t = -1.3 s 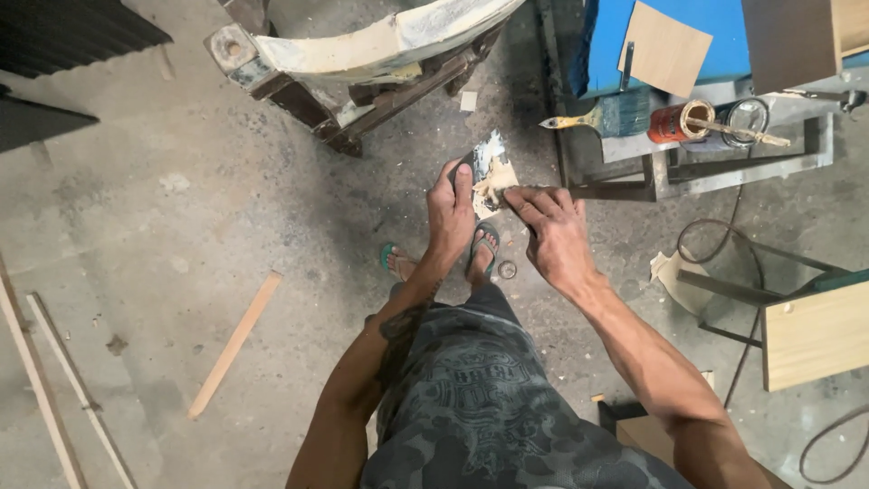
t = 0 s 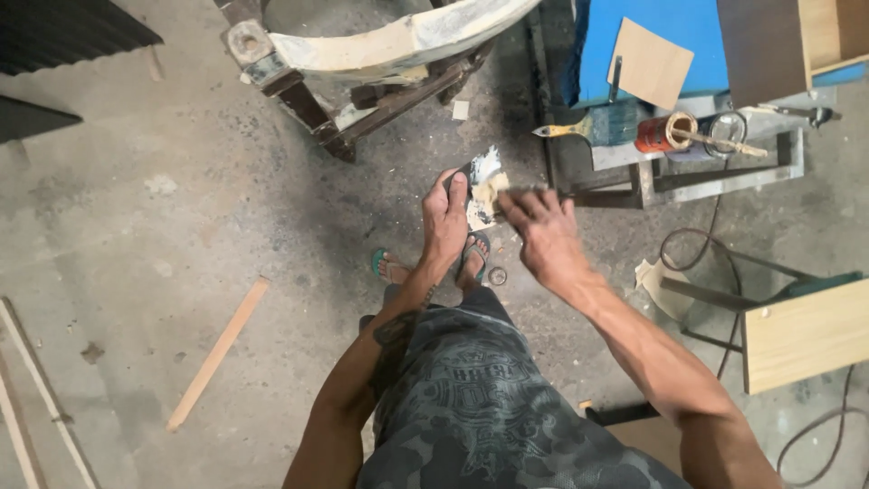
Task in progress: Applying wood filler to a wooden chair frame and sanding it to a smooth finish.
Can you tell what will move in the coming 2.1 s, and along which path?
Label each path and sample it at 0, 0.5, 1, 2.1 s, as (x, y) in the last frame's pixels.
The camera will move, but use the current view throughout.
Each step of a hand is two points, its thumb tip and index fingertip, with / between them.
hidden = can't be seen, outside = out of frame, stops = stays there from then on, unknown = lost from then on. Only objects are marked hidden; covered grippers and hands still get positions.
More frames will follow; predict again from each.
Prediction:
metal mixing plate with wood filler: (482, 190) (477, 193) (468, 194) (442, 179)
small black putty scraper: (511, 200) (511, 190) (521, 179) (509, 206)
left hand: (457, 178)/(465, 173) (444, 178)/(450, 174) (441, 170)/(448, 165) (416, 154)/(430, 154)

